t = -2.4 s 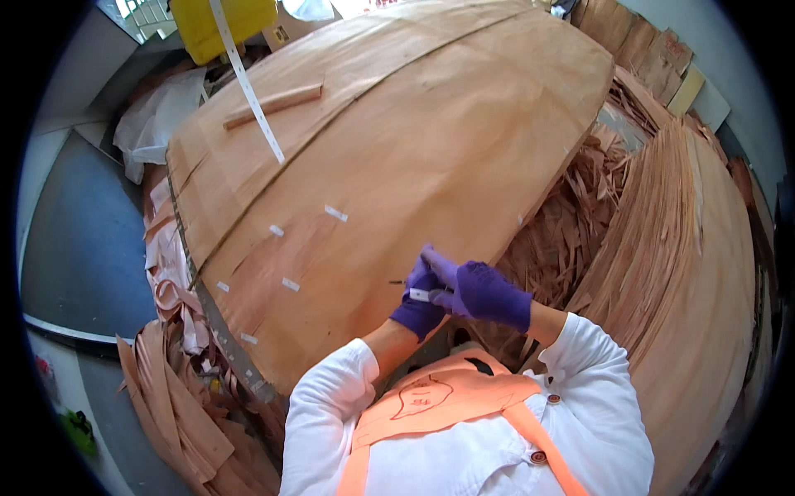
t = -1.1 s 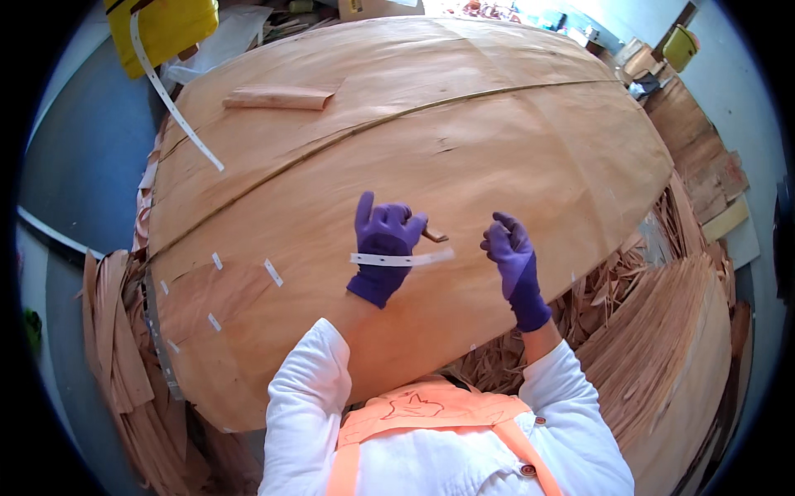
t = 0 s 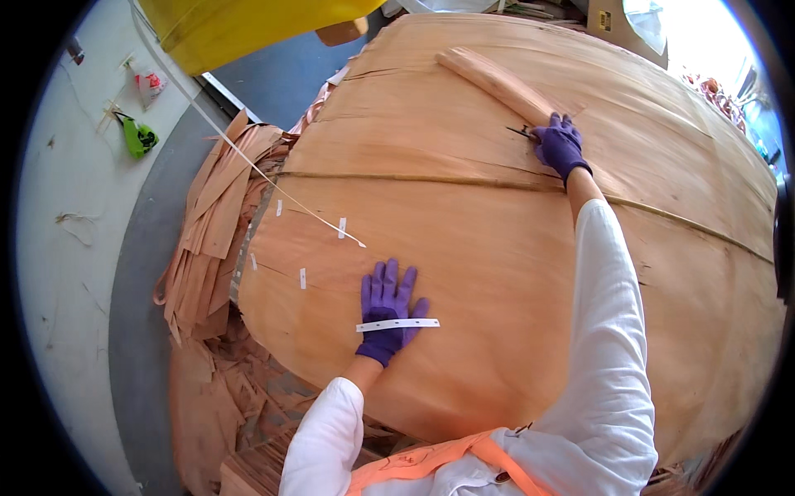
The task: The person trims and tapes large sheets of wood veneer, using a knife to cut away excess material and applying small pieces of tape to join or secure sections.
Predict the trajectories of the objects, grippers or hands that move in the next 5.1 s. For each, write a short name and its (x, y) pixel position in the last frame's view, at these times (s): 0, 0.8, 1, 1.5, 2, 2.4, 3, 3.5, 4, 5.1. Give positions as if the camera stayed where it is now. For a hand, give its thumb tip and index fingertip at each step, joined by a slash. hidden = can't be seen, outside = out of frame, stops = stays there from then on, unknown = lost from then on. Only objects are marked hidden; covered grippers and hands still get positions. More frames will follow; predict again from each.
wood-handled knife: (524, 133) (743, 323) (724, 405) (680, 447) (675, 417) (547, 408) outside outside outside outside
short curled veneer piece: (499, 86) (706, 246) (719, 331) (667, 367) (643, 314) (508, 334) (460, 273) (443, 230) (452, 252) hidden
white perforated tape strip: (397, 324) (395, 295) (448, 320) (511, 352) (481, 429) (436, 365) (413, 240) (393, 169) (468, 178) (752, 348)
left hand: (423, 303)/(410, 270) (413, 280)/(402, 253) (479, 303)/(476, 273) (542, 341)/(549, 308) (511, 410)/(522, 385) (481, 348)/(492, 312) (447, 238)/(447, 221) (414, 168)/(430, 146) (500, 162)/(505, 135) (753, 354)/(759, 349)
right hand: (541, 143)/(536, 133) (747, 330)/(760, 308) (728, 409)/(743, 390) (685, 446)/(698, 428) (685, 407)/(698, 386) (560, 406)/(559, 390) outside outside outside outside

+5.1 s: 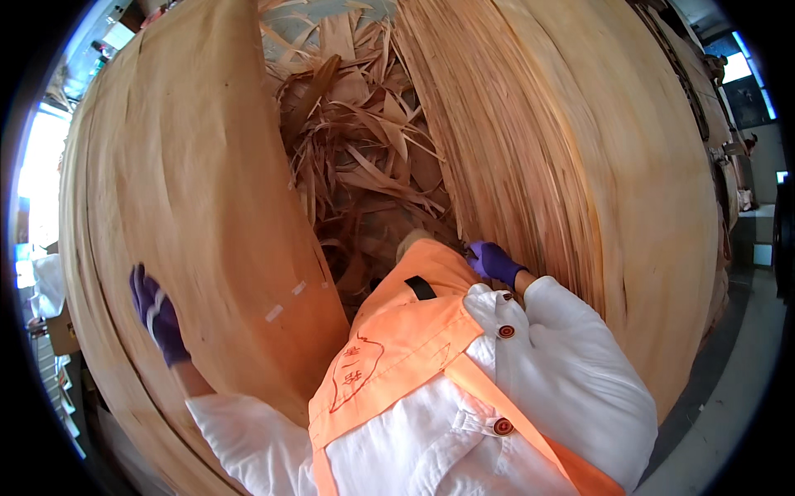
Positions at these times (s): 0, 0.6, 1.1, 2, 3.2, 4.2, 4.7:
wood-handled knife: (468, 252) (383, 121) (365, 93) (351, 105) hidden (466, 185) (378, 302)
long reddish veneer sheet: (338, 43) (338, 43) (338, 43) (324, 64) (319, 80) (193, 217) (259, 456)
white perforated tape strip: (153, 312) (152, 139) hidden hidden (323, 132) (86, 353) outside
narrow curled veneer strip: hidden hidden (354, 74) (364, 97) (451, 172) (402, 136) (437, 195)
left hand: (151, 284)/(139, 265) (158, 124)/(149, 116) (198, 142)/(187, 144) (207, 151)/(197, 152) (325, 126)/(332, 123) (109, 334)/(86, 324) outside
right hand: (467, 259)/(468, 254) (380, 122)/(384, 124) (361, 97)/(365, 96) (345, 111)/(350, 110) (432, 198)/(424, 181) (477, 193)/(475, 191) (352, 281)/(339, 300)

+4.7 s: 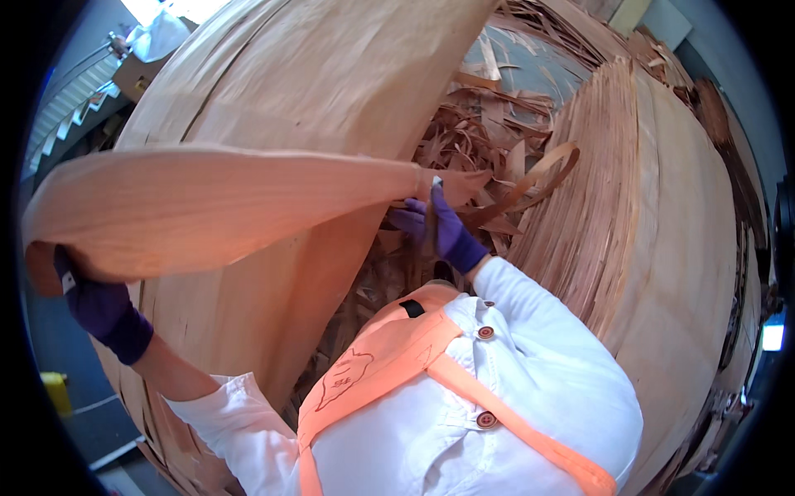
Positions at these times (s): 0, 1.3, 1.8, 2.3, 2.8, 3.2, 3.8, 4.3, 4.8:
wood-handled knife: (431, 223) (262, 349) (217, 110) outside (218, 291) (251, 292) (222, 262) (230, 265) (206, 207)
long reddish veneer sheet: (236, 205) (247, 462) (164, 340) (195, 267) (187, 294) (220, 318) (206, 323) (210, 330) (193, 294)
white perforated tape strip: (67, 283) outside (159, 446) (209, 391) (186, 425) (169, 440) (230, 397) (245, 405) (222, 359)
left hand: (69, 264)/(64, 244) outside (158, 444)/(151, 436) (200, 374)/(197, 364) (181, 409)/(166, 404) (162, 430)/(149, 422) (230, 368)/(209, 355) (247, 378)/(225, 366) (219, 330)/(199, 320)
right hand: (432, 188)/(405, 199) (261, 367)/(265, 368) (223, 134)/(217, 124) (378, 21)/(376, 10) (225, 286)/(204, 278) (254, 289)/(237, 284) (230, 253)/(217, 252) (238, 259)/(223, 260) (212, 204)/(202, 202)

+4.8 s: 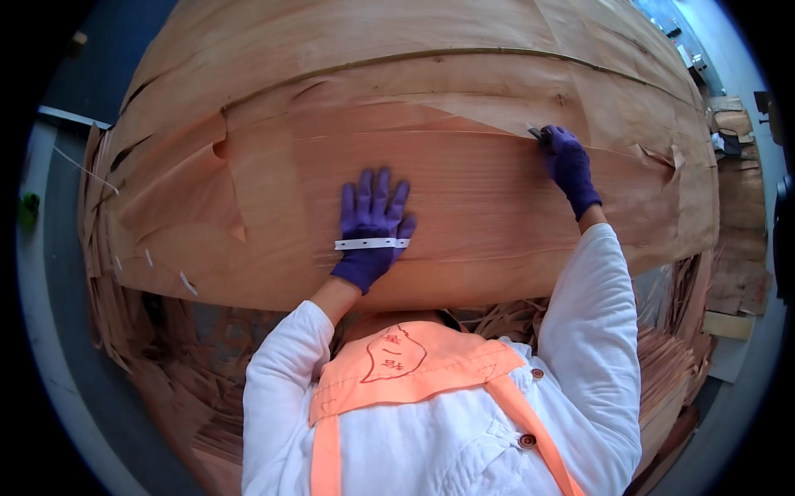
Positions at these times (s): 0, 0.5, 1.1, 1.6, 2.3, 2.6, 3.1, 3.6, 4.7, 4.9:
wood-handled knife: (540, 138) (442, 179) (320, 187) (404, 198) (521, 135) (350, 160) (357, 157) (507, 168) (514, 130) (544, 150)
long reddish veneer sheet: (478, 192) (455, 177) (455, 177) (455, 177) (455, 177) (455, 177) (455, 177) (455, 177) (502, 190) (517, 192)
white perforated tape strip: (371, 244) (294, 226) (285, 221) (286, 220) (353, 240) (353, 241) (353, 242) (349, 242) (349, 238) (348, 233)
left hand: (406, 218)/(402, 185) (322, 189)/(320, 168) (323, 198)/(312, 156) (324, 197)/(327, 173) (378, 204)/(382, 180) (377, 205)/(383, 179) (382, 204)/(384, 180) (377, 204)/(379, 181) (381, 205)/(380, 177) (384, 208)/(380, 181)
right hand: (547, 146)/(544, 131) (434, 188)/(442, 183) (349, 198)/(348, 194) (425, 201)/(425, 196) (528, 135)/(525, 131) (374, 148)/(374, 145) (382, 146)/(379, 142) (517, 174)/(521, 168) (531, 147)/(528, 136) (564, 165)/(559, 151)

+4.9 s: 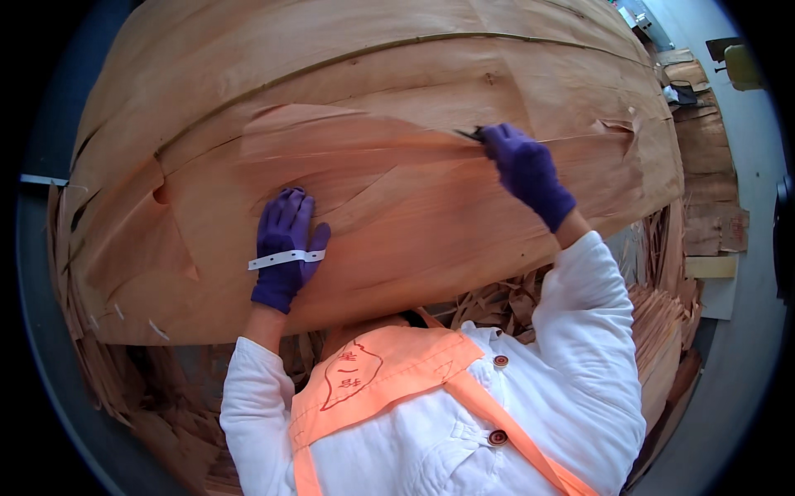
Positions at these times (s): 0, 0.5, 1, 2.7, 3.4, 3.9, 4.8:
wood-handled knife: (475, 135) (585, 75) (281, 234) (400, 134) (397, 137) (440, 185) (325, 202)
long reddish veneer sheet: (447, 186) (578, 122) (602, 125) stops
white perforated tape strip: (287, 257) (279, 258) (293, 256) (405, 183) (404, 182) (404, 181) (281, 207)
left hand: (318, 225)/(309, 199) (316, 229)/(305, 207) (336, 224)/(328, 204) (345, 197)/(364, 170) (366, 188)/(381, 153) (372, 189)/(402, 172) (257, 244)/(260, 216)
right hand: (498, 147)/(490, 133) (574, 84)/(575, 78) (285, 253)/(269, 232) (384, 155)/(395, 143) (393, 155)/(412, 149) (422, 197)/(424, 202) (301, 219)/(297, 205)

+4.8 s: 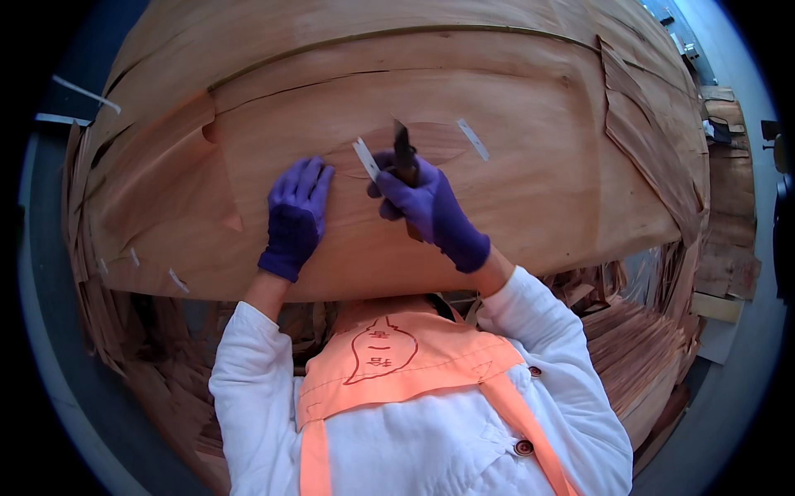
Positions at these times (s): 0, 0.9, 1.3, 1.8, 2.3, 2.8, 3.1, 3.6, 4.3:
wood-handled knife: (405, 164) (374, 167) (462, 213) (399, 104) (391, 144) (324, 201) stops
white perforated tape strip: (366, 159) (337, 168) (344, 163) (347, 172) stops
left hand: (317, 197)/(326, 168) (322, 188)/(336, 160) (324, 191)/(355, 168) (265, 217)/(278, 180) (102, 161)/(92, 145) unknown
right hand: (382, 175)/(377, 162) (344, 176)/(352, 154) (438, 208)/(444, 190) (410, 127)/(411, 93) (410, 106)/(423, 77) unknown

